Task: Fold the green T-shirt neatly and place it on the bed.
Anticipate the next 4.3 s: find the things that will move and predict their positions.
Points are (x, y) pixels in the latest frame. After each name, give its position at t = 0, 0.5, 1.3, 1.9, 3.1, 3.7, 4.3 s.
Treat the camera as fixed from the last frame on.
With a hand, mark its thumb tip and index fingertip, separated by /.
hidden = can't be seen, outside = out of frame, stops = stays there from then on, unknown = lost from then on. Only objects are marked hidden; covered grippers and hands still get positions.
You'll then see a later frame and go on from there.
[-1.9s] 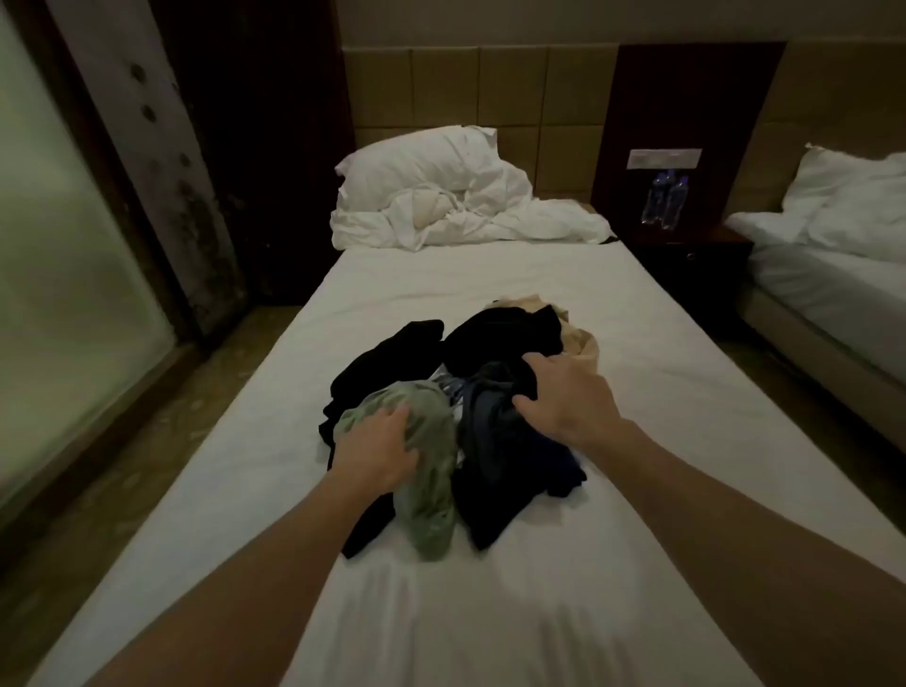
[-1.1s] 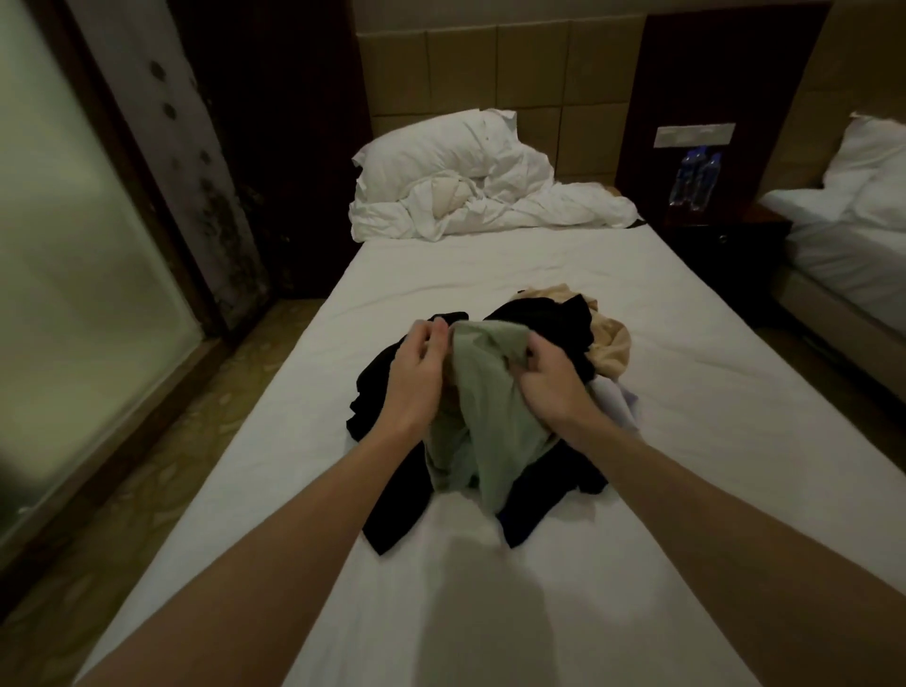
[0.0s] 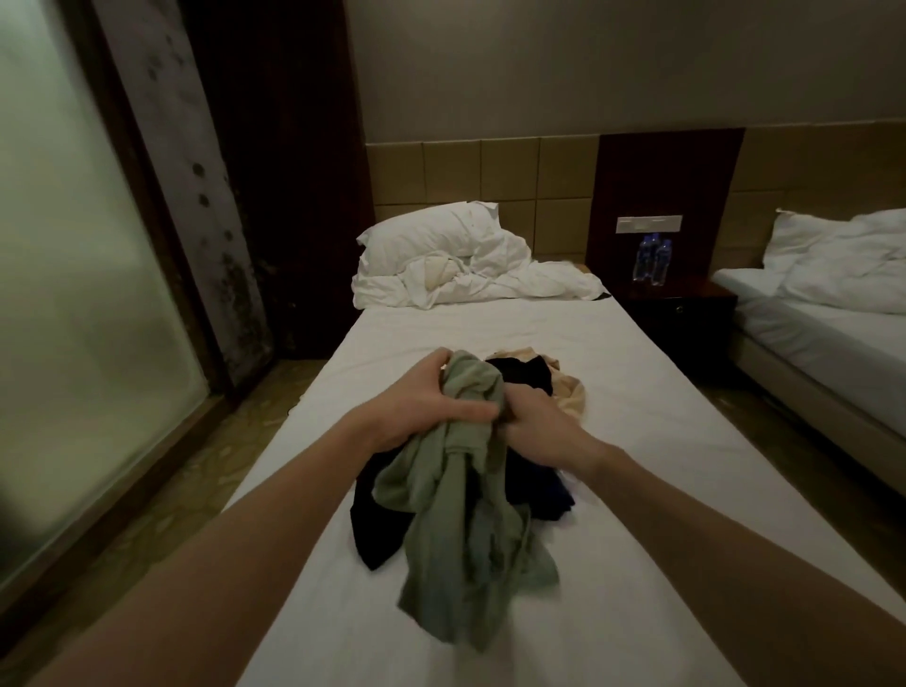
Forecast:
green T-shirt: (460, 496) (513, 499) (546, 497) (527, 533) (538, 475) (623, 514) (541, 475)
left hand: (498, 407)/(476, 379) (417, 429)/(412, 419) (505, 494)/(507, 483) (453, 438)/(457, 431) (409, 309)/(414, 331) (389, 131)/(354, 207) (469, 348)/(446, 367)
right hand: (488, 426)/(467, 408) (567, 353)/(571, 384) (532, 360)/(517, 344) (537, 403)/(581, 422) (642, 295)/(638, 310) (867, 177)/(863, 200) (603, 356)/(602, 363)

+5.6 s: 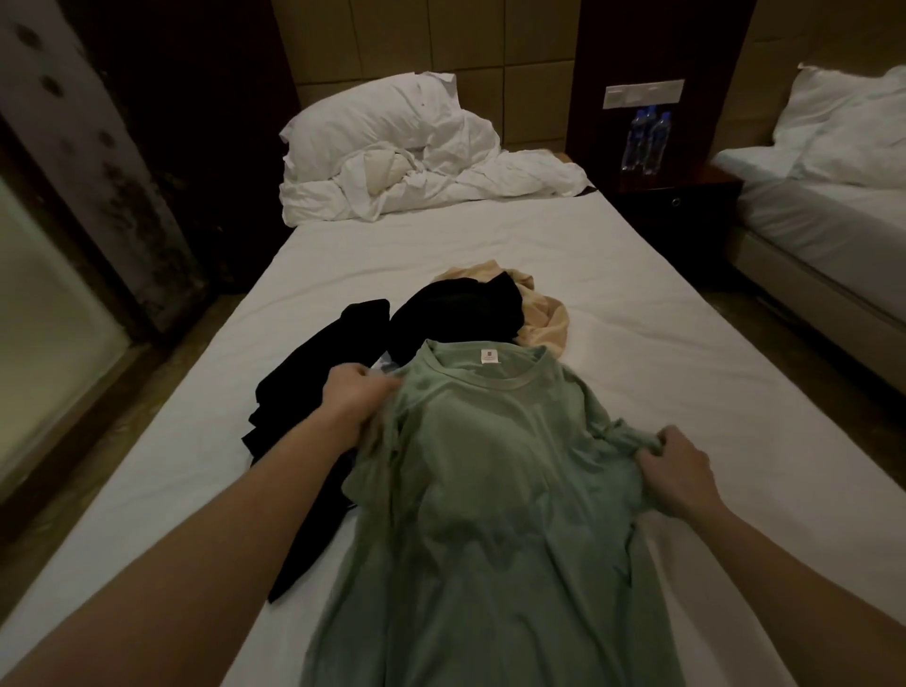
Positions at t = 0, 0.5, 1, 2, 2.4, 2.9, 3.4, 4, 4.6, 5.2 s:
green T-shirt: (493, 517) (486, 544) (493, 634) (493, 617) (486, 617) (486, 500) (491, 465) (482, 478) outside (169, 670)
left hand: (403, 378)/(383, 388) (385, 459)/(389, 462) outside/(381, 672) outside outside (409, 448)/(407, 434) (428, 379)/(417, 371) (389, 411)/(377, 390) outside (112, 539)/(86, 533)
right hand: (642, 452)/(650, 453) (489, 451)/(486, 417) outside outside outside (577, 432)/(565, 466) (546, 386)/(553, 384) (551, 356)/(543, 374) (187, 482)/(189, 478) (295, 506)/(309, 494)

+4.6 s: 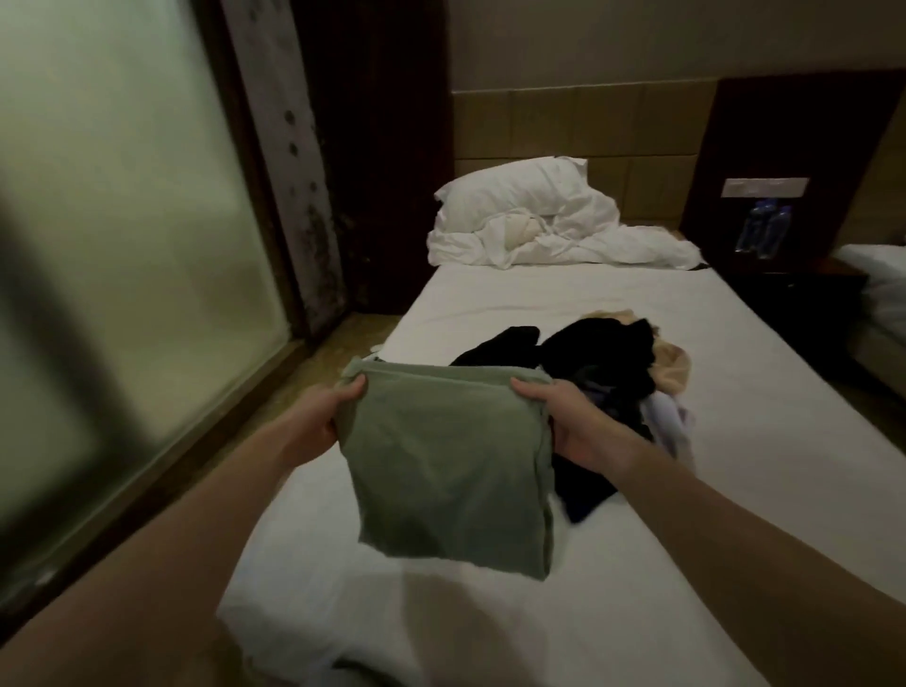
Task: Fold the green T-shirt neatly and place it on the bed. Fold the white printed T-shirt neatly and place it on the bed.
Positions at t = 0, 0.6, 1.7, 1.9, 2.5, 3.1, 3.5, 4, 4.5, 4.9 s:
green T-shirt: (450, 465) (401, 523) (425, 498) stops
white and blue printed T-shirt: (525, 399) (525, 399) (555, 386) (559, 362) (585, 359) (555, 462) (570, 510) (576, 489) (605, 475) (649, 483)
left hand: (371, 376)/(374, 387) (366, 445)/(346, 439) (526, 365)/(532, 376) (551, 335)/(565, 336) (560, 297)/(578, 345) (548, 444)/(552, 441) (574, 430)/(544, 461) (562, 403)/(579, 412) (571, 360)/(558, 361) (625, 438)/(611, 345)
right hand: (509, 386)/(498, 388) (486, 450)/(491, 447) (592, 429)/(590, 381) (558, 398)/(565, 368) (598, 333)/(576, 348) (615, 441)/(606, 450) (571, 468)/(566, 439) (631, 432)/(636, 405) (710, 379)/(716, 403) (699, 329)/(696, 342)

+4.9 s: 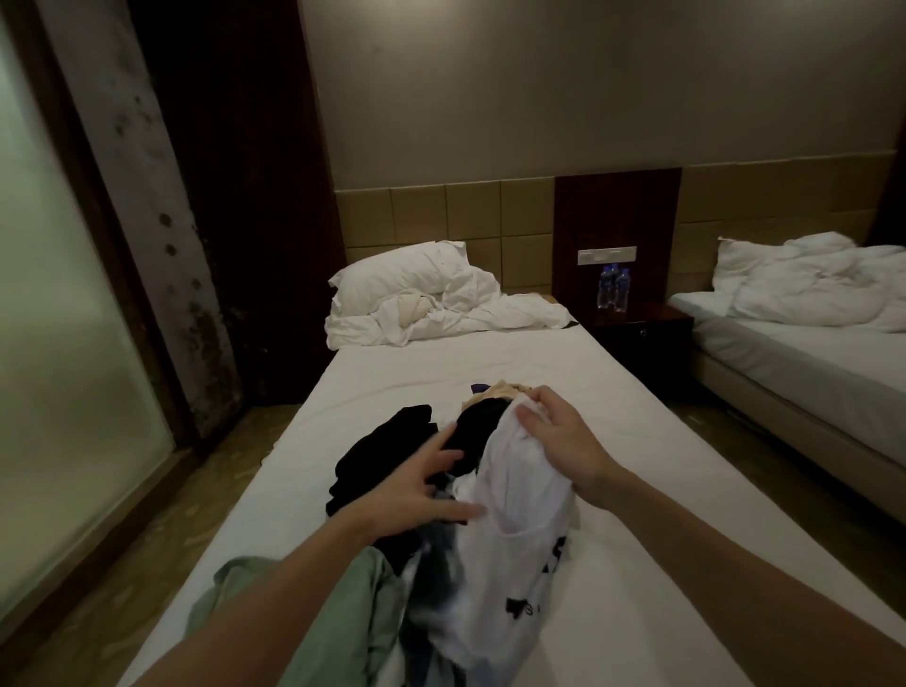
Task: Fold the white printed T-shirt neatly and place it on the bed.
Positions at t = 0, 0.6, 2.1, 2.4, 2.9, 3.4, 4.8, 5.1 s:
white and blue printed T-shirt: (498, 552) (481, 528) (570, 410) (603, 412) (525, 495) (514, 550) (529, 557) (508, 587)
left hand: (474, 513)/(459, 425) (414, 399)/(424, 418) (385, 116)/(371, 169) (405, 99)/(377, 159) (453, 353)/(428, 377) (447, 448)/(444, 450) (460, 466)/(457, 467) (433, 588)/(420, 583)
right hand: (517, 404)/(515, 415) (552, 423)/(551, 408) (754, 114)/(745, 119) (787, 64)/(782, 58) (582, 344)/(583, 345) (549, 437)/(553, 450) (576, 461)/(582, 457) (528, 519)/(502, 499)

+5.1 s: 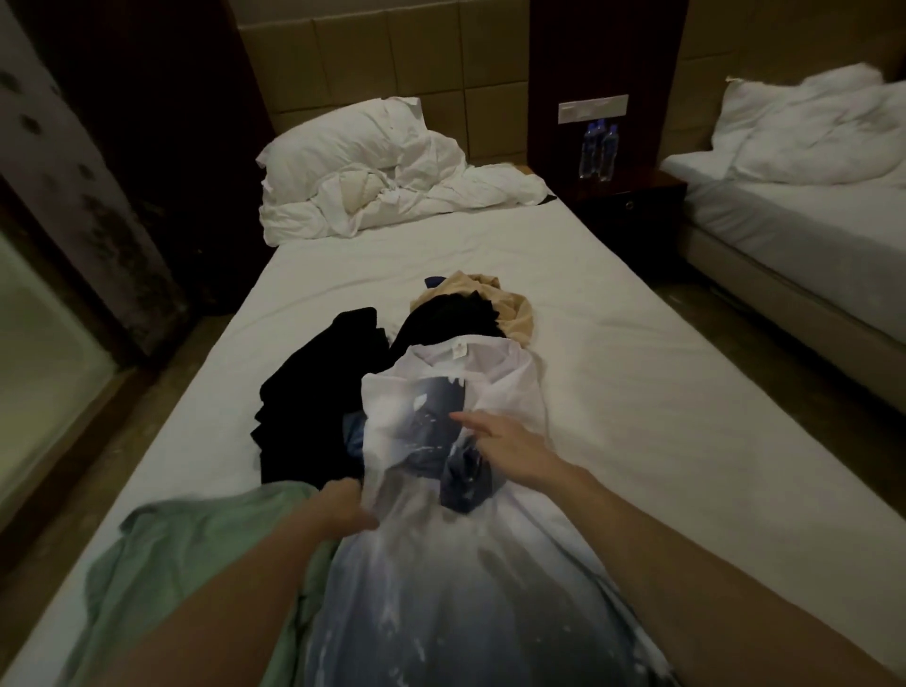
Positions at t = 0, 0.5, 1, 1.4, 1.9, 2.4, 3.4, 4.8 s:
white and blue printed T-shirt: (460, 517) (464, 607) outside (463, 662) (453, 644) (448, 623) (442, 424) outside
left hand: (375, 522)/(359, 518) (395, 653)/(380, 601) (437, 667)/(429, 671) outside outside outside/(446, 668) (382, 381)/(385, 382) outside
right hand: (482, 442)/(453, 420) (608, 613)/(630, 605) outside outside outside/(533, 684) (568, 671)/(546, 671) (514, 348)/(512, 361) (160, 499)/(166, 484)

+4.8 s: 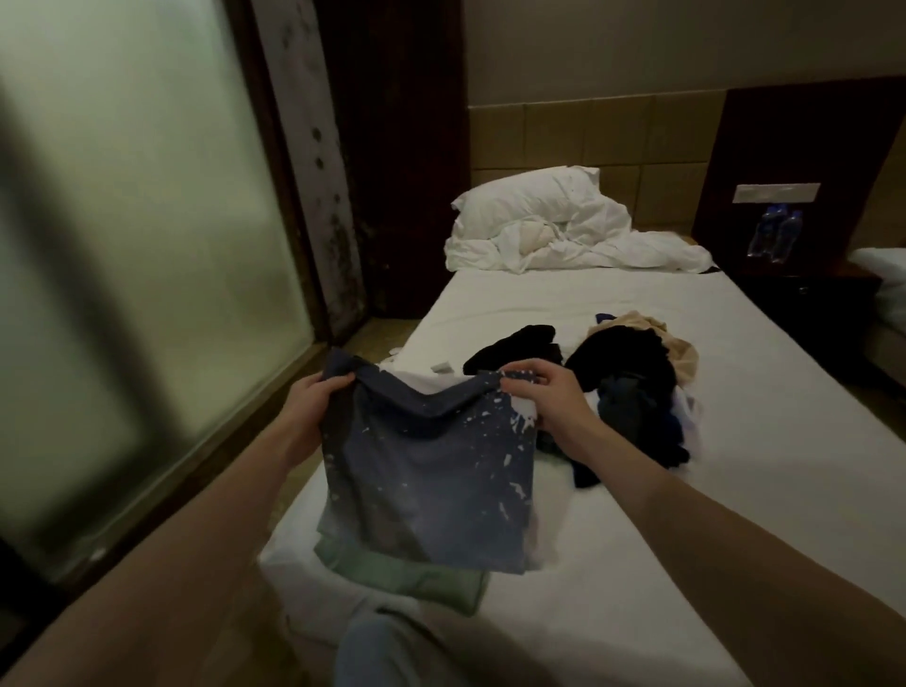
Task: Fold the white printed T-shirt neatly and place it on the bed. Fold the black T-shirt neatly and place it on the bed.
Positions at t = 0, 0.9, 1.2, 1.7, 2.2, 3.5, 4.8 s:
white and blue printed T-shirt: (429, 467) (414, 468) (447, 437) stops
black T-shirt: (620, 354) (620, 354) (620, 354) (620, 354) (626, 354) (661, 364) (624, 420)
left hand: (355, 378)/(359, 377) (389, 425)/(388, 405) (459, 418)/(461, 404) (572, 400)/(568, 378) (588, 377)/(580, 374) (626, 374)/(629, 361) (590, 293)/(605, 304)
right hand: (499, 381)/(500, 375) (525, 422)/(522, 409) (580, 432)/(577, 411) (638, 401)/(648, 369) (634, 392)/(636, 395) (711, 352)/(683, 311) (774, 401)/(738, 397)

